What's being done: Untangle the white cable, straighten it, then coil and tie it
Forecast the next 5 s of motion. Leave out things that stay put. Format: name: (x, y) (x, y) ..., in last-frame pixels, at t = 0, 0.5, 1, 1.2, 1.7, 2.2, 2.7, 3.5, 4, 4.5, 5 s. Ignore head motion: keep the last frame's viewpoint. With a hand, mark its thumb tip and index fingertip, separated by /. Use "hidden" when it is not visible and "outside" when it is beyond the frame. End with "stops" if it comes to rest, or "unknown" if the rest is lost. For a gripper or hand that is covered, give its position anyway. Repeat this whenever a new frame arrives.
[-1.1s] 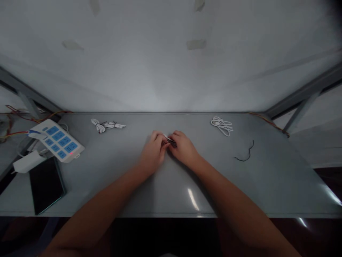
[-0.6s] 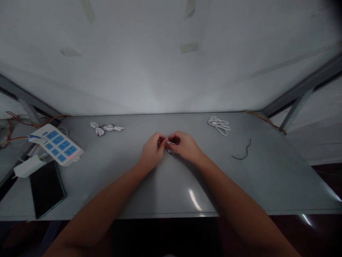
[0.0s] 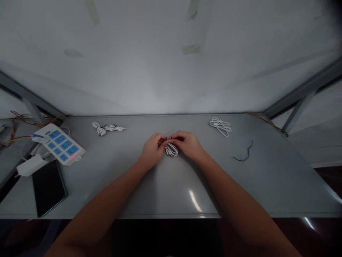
coiled white cable: (170, 148) (165, 148) (166, 147) (165, 144) (160, 142) (163, 142) (162, 141) (167, 137) stops
left hand: (168, 141)/(167, 141) (166, 141)/(169, 141) (167, 141)/(168, 136) (164, 136)/(165, 133) (157, 136)/(163, 140) (163, 135)/(162, 138) (164, 139)/(160, 138) (162, 143)/(169, 145) (168, 138)/(166, 140) (169, 144)/(167, 138) (169, 142)/(165, 135)
right hand: (169, 140)/(169, 141) (169, 142)/(166, 145) (171, 141)/(166, 145) (173, 139)/(168, 143) (169, 142)/(162, 145) (171, 140)/(165, 144) (171, 141)/(165, 146) (170, 138)/(175, 138) stops

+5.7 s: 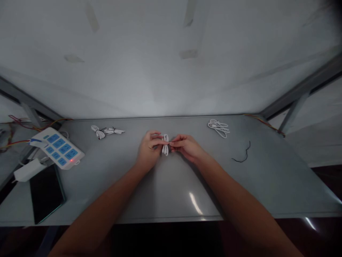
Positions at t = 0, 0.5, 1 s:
coiled white cable: (166, 145) (167, 141) (167, 137)
left hand: (163, 143)/(168, 144) (169, 142)/(162, 136) (168, 139)/(164, 133)
right hand: (170, 145)/(174, 142) (169, 141)/(175, 140) (175, 136)/(177, 134)

